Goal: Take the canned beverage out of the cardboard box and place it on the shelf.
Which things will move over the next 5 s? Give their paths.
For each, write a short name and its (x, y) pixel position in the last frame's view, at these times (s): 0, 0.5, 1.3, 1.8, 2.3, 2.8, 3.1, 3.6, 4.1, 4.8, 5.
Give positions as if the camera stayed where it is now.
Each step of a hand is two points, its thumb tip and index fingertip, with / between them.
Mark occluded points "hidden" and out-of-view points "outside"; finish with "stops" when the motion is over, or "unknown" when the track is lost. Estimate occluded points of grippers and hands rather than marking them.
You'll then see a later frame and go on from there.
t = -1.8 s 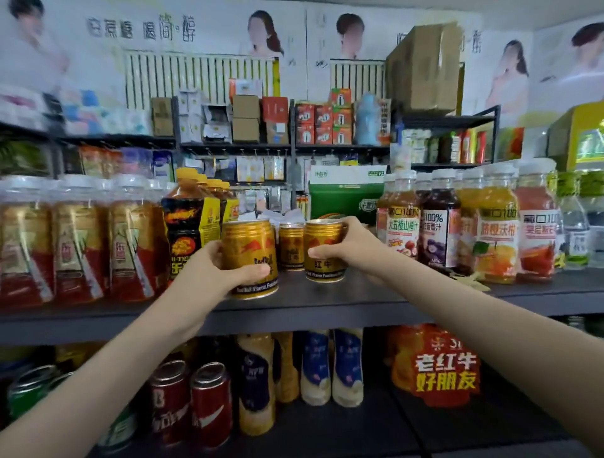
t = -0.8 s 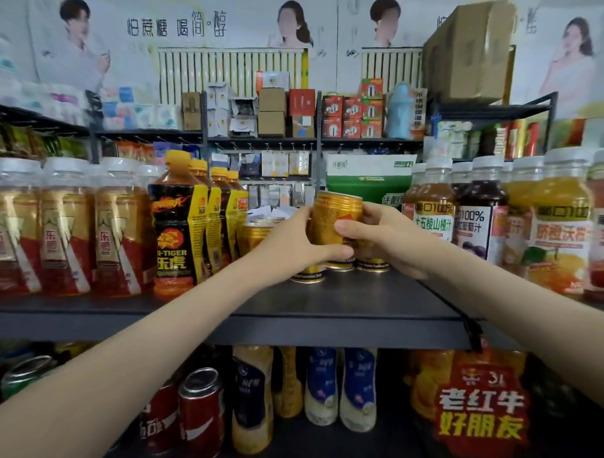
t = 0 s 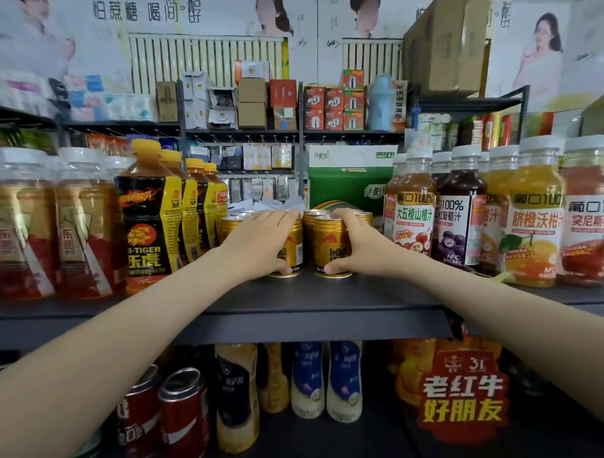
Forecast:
gold Red Bull can: (289, 246) (287, 245) (274, 247) stops
left hand: (295, 266)/(300, 203) (296, 265)/(294, 209) (224, 357)/(216, 314) unknown
right hand: (322, 271)/(327, 216) (315, 273)/(312, 210) (265, 359)/(257, 310) unknown

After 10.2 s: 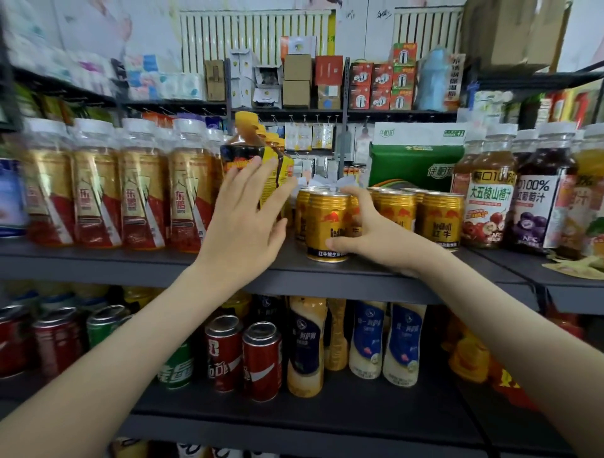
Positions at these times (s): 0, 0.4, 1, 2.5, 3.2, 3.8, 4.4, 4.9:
gold Red Bull can: (328, 227) (315, 224) (305, 221) hidden hidden hidden hidden hidden
left hand: (279, 215)/(287, 177) (264, 223)/(270, 183) (261, 226)/(267, 191) unknown
right hand: (324, 241)/(334, 190) (300, 236)/(323, 189) (297, 247)/(313, 184) outside outside outside outside outside

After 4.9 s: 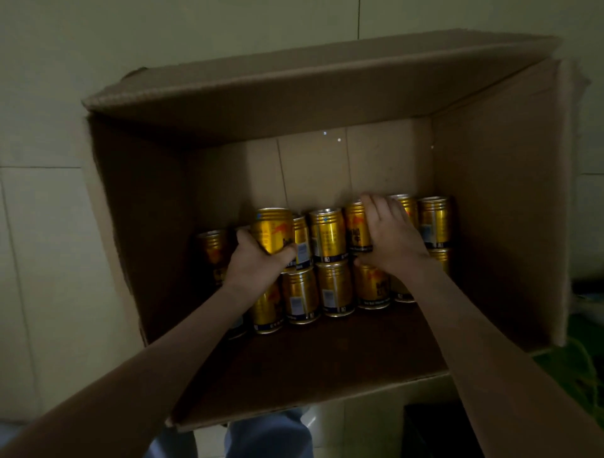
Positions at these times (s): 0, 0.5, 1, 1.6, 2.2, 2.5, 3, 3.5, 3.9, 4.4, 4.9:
gold Red Bull can: (275, 233) (263, 229) (261, 338) hidden hidden hidden hidden hidden hidden hidden hidden
gold Red Bull can: (361, 225) (361, 223) (561, 426) hidden hidden hidden hidden hidden hidden hidden hidden
left hand: (294, 244)/(262, 232) (286, 238)/(253, 231) outside/(273, 322) unknown
right hand: (353, 257)/(365, 188) (343, 247)/(356, 210) unknown

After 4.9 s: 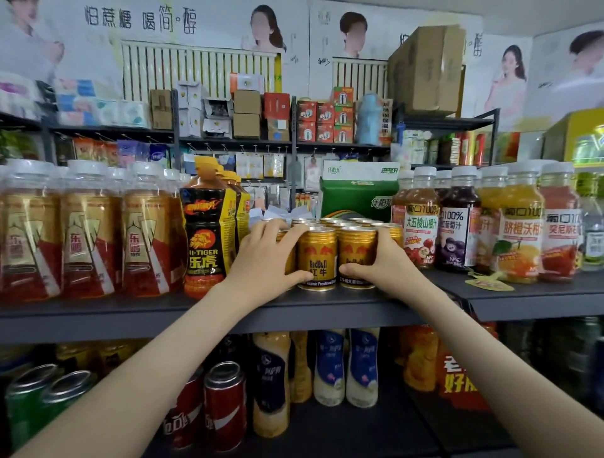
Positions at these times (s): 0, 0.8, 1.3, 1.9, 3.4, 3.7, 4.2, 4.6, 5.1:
gold Red Bull can: (357, 256) (300, 267) stops
gold Red Bull can: (317, 257) (257, 266) stops
gold Red Bull can: outside outside outside outside hidden hidden outside outside (248, 442)
left hand: (314, 268)/(304, 217) outside unknown
right hand: (337, 268)/(364, 230) outside unknown

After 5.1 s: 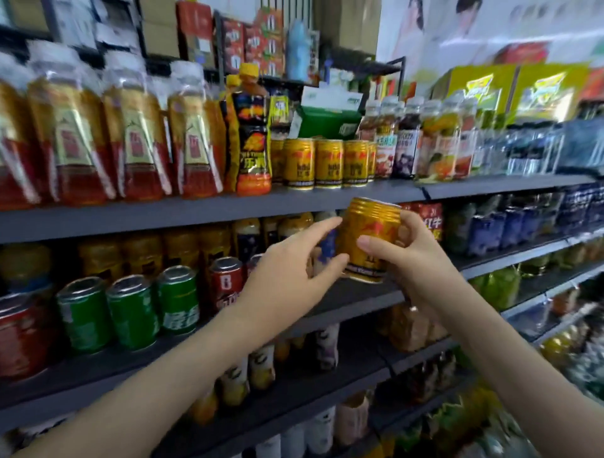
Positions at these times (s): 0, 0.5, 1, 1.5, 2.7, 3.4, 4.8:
gold Red Bull can: (367, 240) (396, 161) (392, 163) (406, 164) hidden hidden hidden
left hand: (349, 257)/(345, 208) (331, 179)/(346, 138) (339, 182)/(342, 144) (314, 221)/(295, 197) unknown
right hand: (359, 242)/(376, 210) (388, 164)/(399, 139) (380, 171)/(378, 151) (341, 203)/(345, 165) unknown

